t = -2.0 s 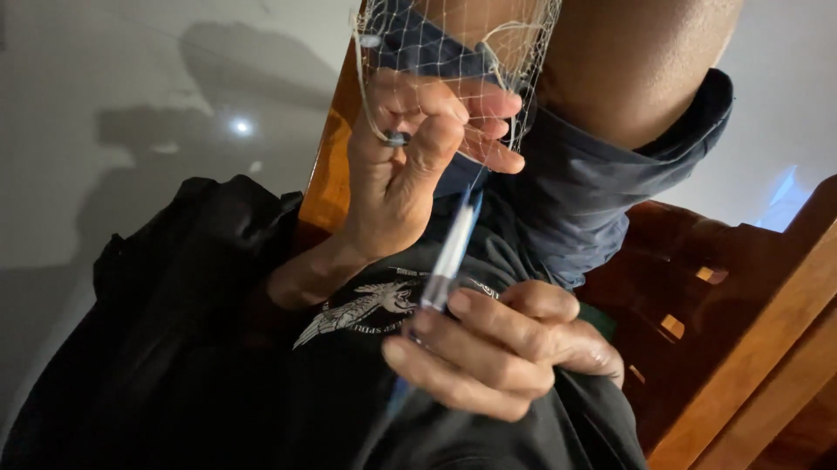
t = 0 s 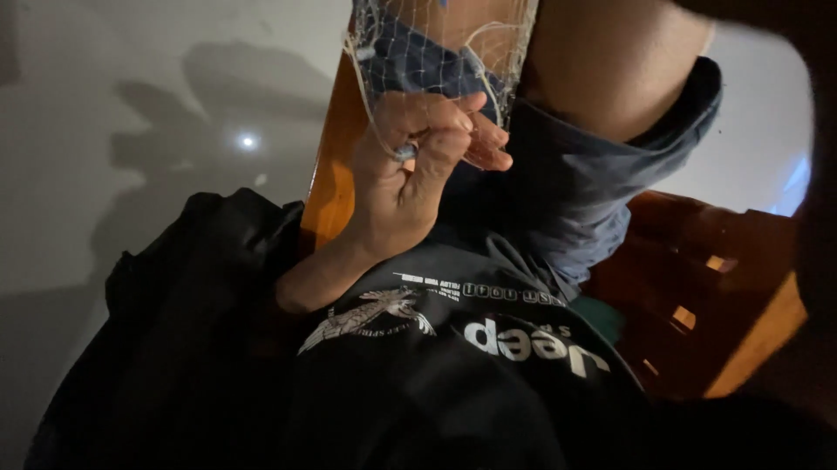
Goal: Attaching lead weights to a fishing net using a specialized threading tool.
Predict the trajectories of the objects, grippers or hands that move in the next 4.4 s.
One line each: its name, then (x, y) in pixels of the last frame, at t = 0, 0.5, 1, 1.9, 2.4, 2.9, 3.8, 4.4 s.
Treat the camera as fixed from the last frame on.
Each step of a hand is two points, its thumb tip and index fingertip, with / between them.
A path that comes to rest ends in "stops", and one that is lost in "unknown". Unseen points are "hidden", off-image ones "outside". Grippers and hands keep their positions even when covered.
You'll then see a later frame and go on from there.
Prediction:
fishing net with lead weights: (442, 59) (444, 72) (422, 70) (409, 62) (268, 55) (351, 32) (332, 17) (245, 42)
left hand: (453, 139)/(464, 127) (458, 133)/(466, 129) (430, 117)/(433, 113) (425, 117)/(429, 128) (239, 134)/(272, 163) (361, 113)/(351, 106) (363, 93)/(318, 125) (243, 127)/(280, 108)

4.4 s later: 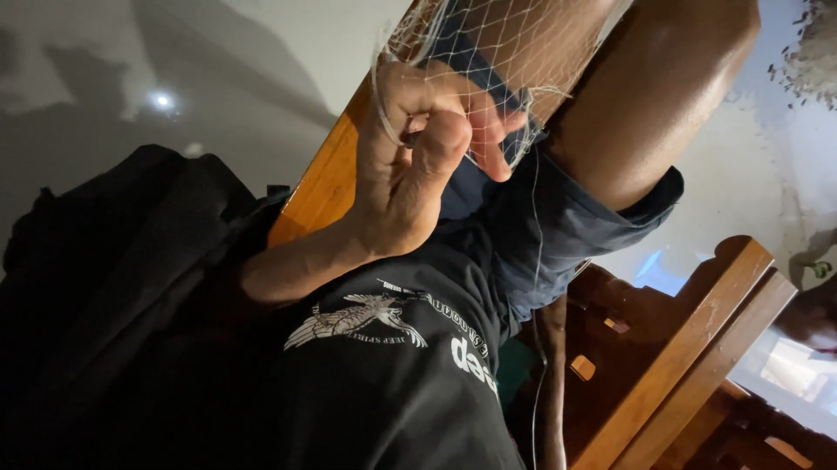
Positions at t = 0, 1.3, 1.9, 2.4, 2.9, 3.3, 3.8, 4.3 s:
fishing net with lead weights: (484, 59) (475, 70) (486, 74) stops
scissors with striped blades: hidden (547, 306) (510, 279) (508, 277) (505, 272) (497, 266) (492, 266) (491, 258)
left hand: (453, 129)/(464, 119) (482, 124)/(444, 135) (487, 138)/(462, 143) (484, 143)/(464, 141) (490, 141)/(469, 143) (490, 138)/(461, 141) (493, 138)/(461, 147) (490, 148)/(464, 154)
right hand: (556, 287)/(554, 285) (517, 381)/(523, 281) (487, 391)/(494, 259) (502, 395)/(487, 258) (477, 373)/(486, 253) (446, 356)/(484, 241) (434, 347)/(478, 242) (420, 314)/(485, 228)

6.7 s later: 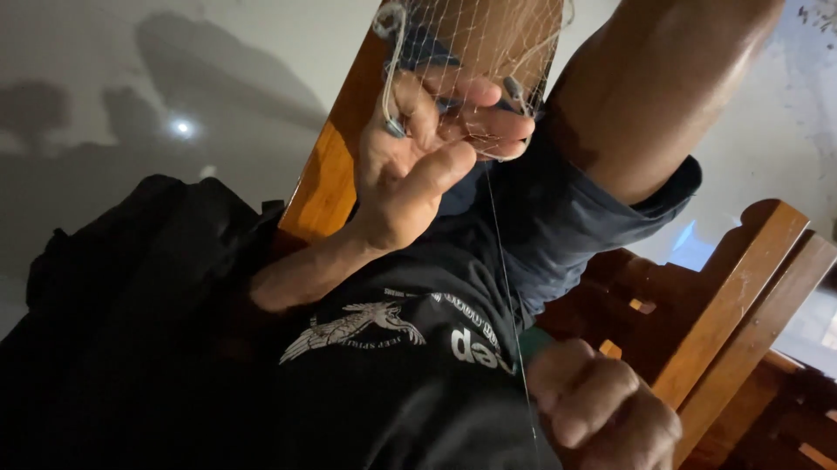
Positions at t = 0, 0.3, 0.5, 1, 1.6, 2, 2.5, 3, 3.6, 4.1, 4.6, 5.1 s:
blue netting needle: hidden (744, 393) (719, 316) (647, 96) (540, 152) (512, 168) (396, 325) (577, 200) (552, 174) (644, 276) (618, 238) (569, 230)
fishing net with lead weights: (473, 63) (476, 73) (467, 77) (457, 81) (476, 73) (493, 69) (498, 73) (497, 70) (500, 69) (514, 77) (492, 60) (483, 67)
left hand: (469, 144)/(445, 136) (469, 131)/(453, 154) (466, 136)/(422, 156) (466, 148)/(434, 155) (481, 156)/(449, 134) (489, 128)/(504, 138) (489, 134)/(484, 149) (501, 140)/(470, 144) (494, 150)/(471, 152) (498, 170)/(488, 179) (463, 133)/(429, 153) (471, 137)/(435, 162)
right hand: outside (680, 345)/(764, 345) (661, 169)/(648, 138) (587, 78)/(555, 98) (583, 81)/(546, 117) (508, 388)/(454, 237) (357, 320)/(336, 323) (569, 186)/(580, 153) (565, 160)/(554, 154) (640, 290)/(648, 267) (589, 222)/(597, 206) (528, 198)/(522, 201)

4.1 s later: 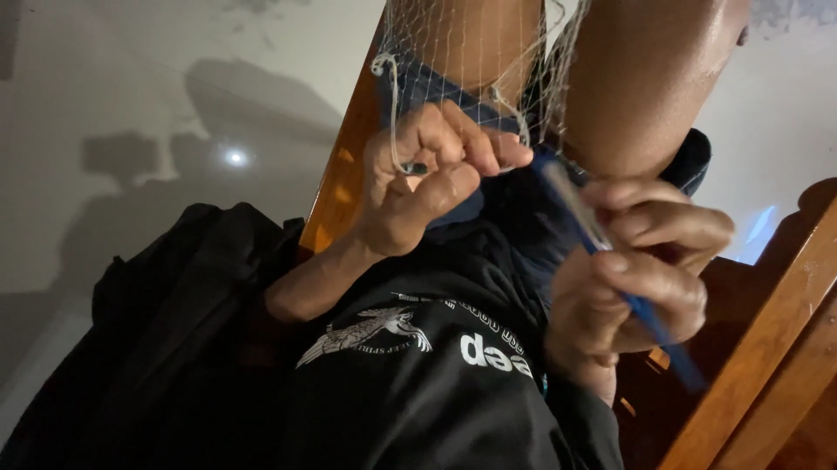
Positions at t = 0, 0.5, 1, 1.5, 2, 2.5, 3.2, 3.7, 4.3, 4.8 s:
blue netting needle: (612, 265) (597, 227) (553, 223) (567, 215) (536, 162) (506, 215) (520, 234) (545, 231) (555, 219) (550, 223)
fishing net with lead weights: (471, 76) (452, 63) (444, 71) (440, 70) (453, 66) (454, 83) (424, 79) (433, 84) (440, 89) (443, 85)
left hand: (468, 168)/(458, 178) (433, 136)/(402, 158) (442, 139)/(408, 167) (417, 140)/(407, 155) (376, 83)/(420, 114) (444, 119)/(469, 127) (401, 125)/(426, 121) (410, 139)/(431, 137) (417, 145)/(438, 144) (427, 134)/(438, 138)
right hand: (611, 280)/(614, 255) (566, 213)/(570, 196) (508, 194)/(503, 198) (503, 195)/(505, 195) (524, 132)/(515, 127) (496, 170)/(500, 178) (484, 194)/(480, 202) (508, 191)/(496, 193) (517, 186)/(497, 175) (514, 191)/(503, 170)

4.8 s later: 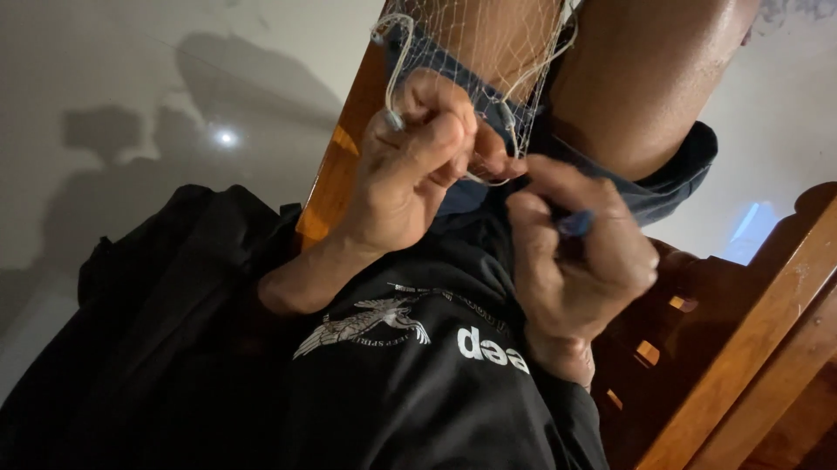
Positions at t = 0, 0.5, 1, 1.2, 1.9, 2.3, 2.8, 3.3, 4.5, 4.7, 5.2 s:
blue netting needle: (575, 225) (451, 327) (567, 209) (559, 162) (492, 188) (713, 301) (559, 198) (604, 175) (527, 220) (539, 221) (572, 205)
fishing net with lead weights: (473, 76) (484, 84) (469, 79) (471, 80) (471, 80) (463, 72) (451, 78) (446, 81) (451, 74) (450, 75) (456, 69)
left hand: (453, 127)/(463, 132) (457, 163)/(465, 185) (470, 131)/(467, 155) (468, 142)/(466, 162) (477, 173)/(486, 169) (476, 138)/(471, 156) (443, 127)/(445, 136) (441, 120)/(446, 129) (462, 122)/(465, 142) (465, 125)/(470, 142) (455, 133)/(445, 149)
right hand: (539, 190)/(530, 168) (464, 293)/(430, 249) (545, 183)/(563, 161) (549, 140)/(552, 131) (495, 166)/(508, 162) (699, 261)/(668, 268) (514, 170)/(514, 169) (573, 146)/(552, 167) (473, 191)/(464, 173) (487, 186)/(475, 174) (516, 186)/(508, 185)

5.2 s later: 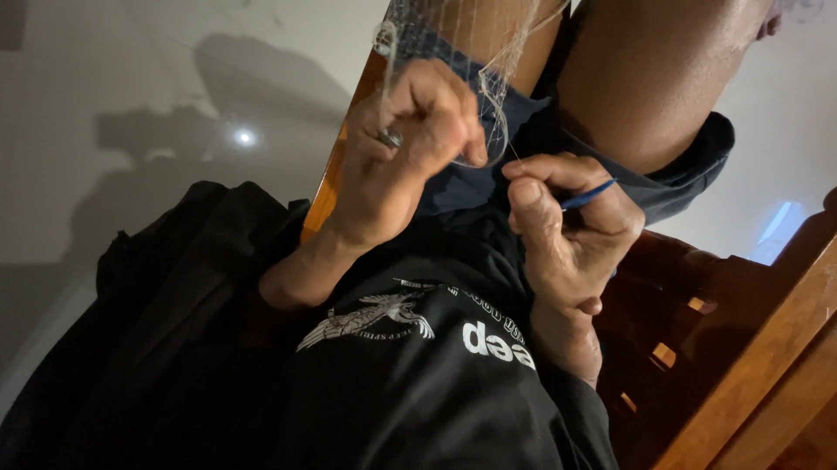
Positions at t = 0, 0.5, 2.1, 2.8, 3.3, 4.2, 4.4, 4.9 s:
blue netting needle: (579, 200) (573, 215) (767, 393) outside (591, 61) (599, 291) (589, 245) (664, 290)
fishing net with lead weights: (458, 59) (446, 63) (422, 23) outside outside (473, 44) (509, 42) (666, 26)
left hand: (456, 124)/(448, 142) (471, 144)/(400, 168) (440, 69)/(395, 77) outside (442, 20)/outside (523, 134)/(547, 68) (499, 137)/(545, 66) (593, 115)/(608, 60)
right hand: (521, 179)/(514, 179) (511, 195)/(510, 197) (777, 416)/(836, 379) outside (572, 143)/(609, 81) (581, 175)/(568, 191) (564, 182)/(572, 176) (642, 266)/(649, 206)

